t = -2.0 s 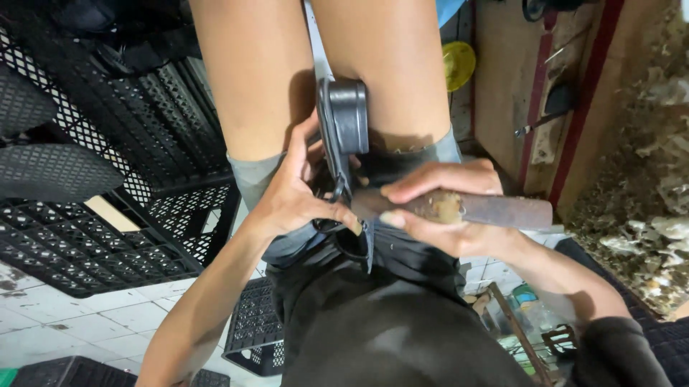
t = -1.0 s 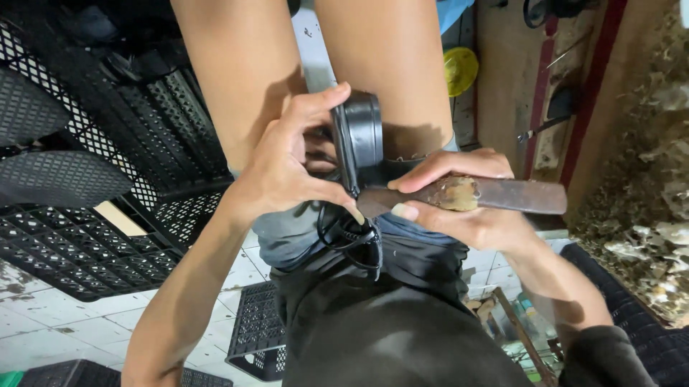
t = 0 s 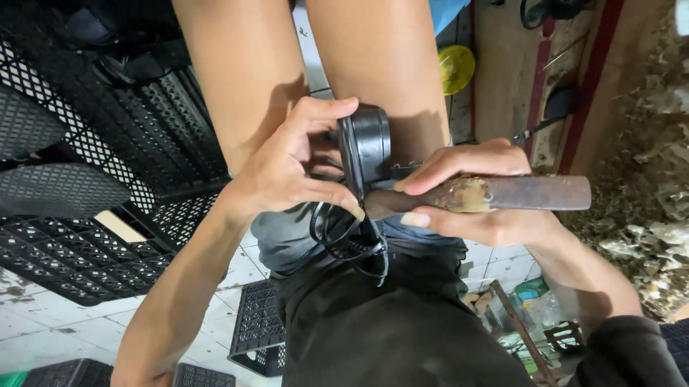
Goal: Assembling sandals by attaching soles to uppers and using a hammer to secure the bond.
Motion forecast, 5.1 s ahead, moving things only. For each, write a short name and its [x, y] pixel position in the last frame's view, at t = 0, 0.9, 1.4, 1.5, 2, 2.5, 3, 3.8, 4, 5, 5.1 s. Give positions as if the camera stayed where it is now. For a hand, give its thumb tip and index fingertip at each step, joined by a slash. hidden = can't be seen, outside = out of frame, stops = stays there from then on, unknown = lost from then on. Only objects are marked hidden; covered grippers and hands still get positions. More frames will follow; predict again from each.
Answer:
black strappy block-heel sandal: [360, 185] [352, 255] [374, 351] [375, 362] [374, 325] [379, 304] [338, 308] [353, 217] [351, 212] stops
flat rusty metal shoemaker's knife: [476, 195] [485, 359] outside outside outside outside [549, 377] [450, 227] [443, 217] [439, 250] [438, 250]
left hand: [351, 207]/[349, 109] [336, 265]/[331, 194] [391, 384]/[383, 335] outside/[391, 352] [399, 362]/[375, 282] [408, 325]/[387, 276] [308, 274]/[328, 238] [305, 91]/[360, 134] [303, 77]/[355, 126] [353, 204]/[327, 121] [354, 203]/[329, 120]
right hand: [408, 220]/[408, 192] [417, 329]/[430, 313] outside outside outside outside [481, 372]/[475, 333] [386, 209]/[391, 200] [381, 204]/[387, 195] [402, 231]/[394, 221] [403, 232]/[395, 223]

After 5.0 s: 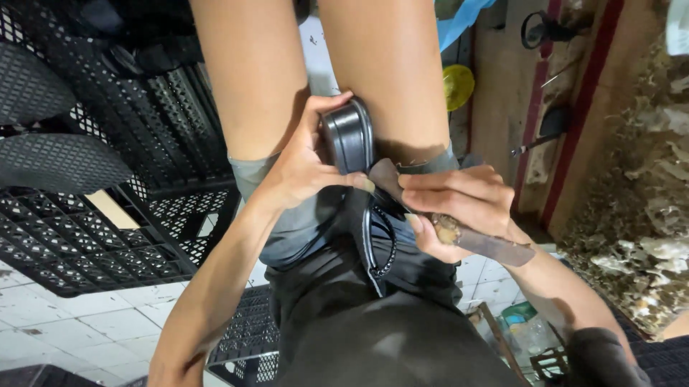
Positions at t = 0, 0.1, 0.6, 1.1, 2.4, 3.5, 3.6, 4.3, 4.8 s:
black strappy block-heel sandal: [361, 193] [364, 193] [364, 195] [363, 192] [364, 196] [372, 200] [374, 200] [366, 195] [332, 196]
flat rusty metal shoemaker's knife: [450, 228] [450, 228] [466, 231] [456, 230] [452, 237] [464, 264] [467, 267] [479, 263] hidden
left hand: [365, 186]/[345, 104] [366, 185]/[347, 103] [362, 198]/[348, 102] [363, 200]/[351, 98] [365, 210]/[354, 103] [379, 265]/[363, 145] [377, 267]/[361, 147] [373, 247]/[348, 140] [338, 230]/[315, 123]
right hand: [415, 209]/[408, 199] [416, 209]/[408, 201] [428, 222]/[421, 204] [418, 221]/[412, 210] [414, 225]/[410, 221] [422, 261]/[415, 254] [427, 265]/[421, 257] [428, 258]/[421, 234] outside

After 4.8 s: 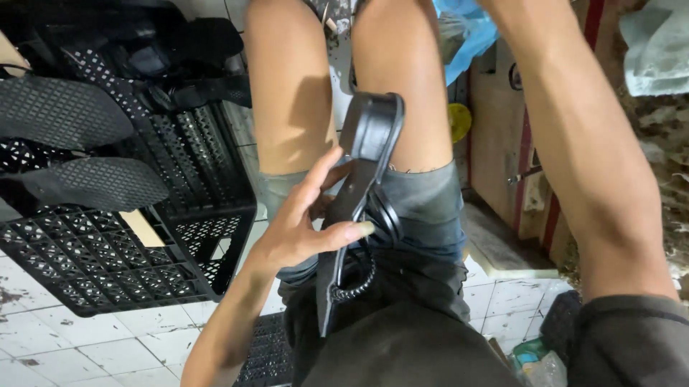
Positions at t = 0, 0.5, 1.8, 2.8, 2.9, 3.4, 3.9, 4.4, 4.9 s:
black strappy block-heel sandal: [355, 204] [348, 211] [418, 138] [407, 140] [405, 144] [399, 207] [386, 210] [391, 211] [390, 216]
left hand: [361, 231]/[341, 146] [362, 234]/[361, 149] [437, 182]/[431, 159] [414, 234]/[410, 215] [405, 229]/[400, 224] [398, 255]/[388, 201] [390, 240]/[384, 230] [394, 233]/[382, 211] [383, 240]/[378, 237]
right hand: [458, 11]/[452, 29] [430, 76]/[410, 96] [424, 206]/[433, 200] [403, 248]/[414, 209] [400, 246]/[411, 224] [450, 294]/[405, 315] [401, 264]/[429, 239] [413, 232]/[425, 246] [397, 244]/[423, 224]

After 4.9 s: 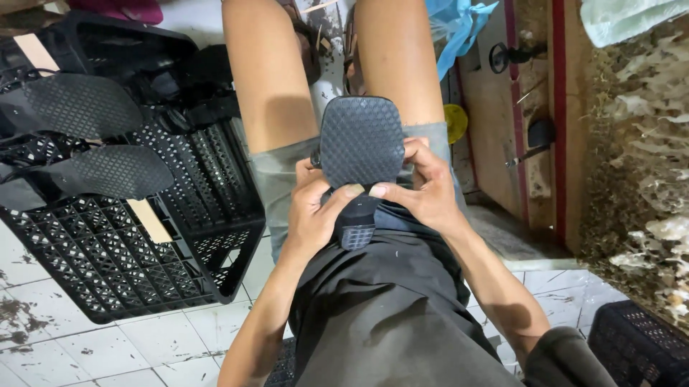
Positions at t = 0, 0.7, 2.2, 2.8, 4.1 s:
black strappy block-heel sandal: [360, 167] [343, 170] [297, 146] [342, 22] outside
left hand: [356, 192]/[353, 191] [367, 195]/[360, 189] [144, 86]/[237, 66] [314, 69]/[321, 69] [383, 26]/[381, 14]
right hand: [368, 191]/[391, 170] [366, 168]/[384, 166] [373, 163]/[365, 178] [399, 101]/[389, 125] outside

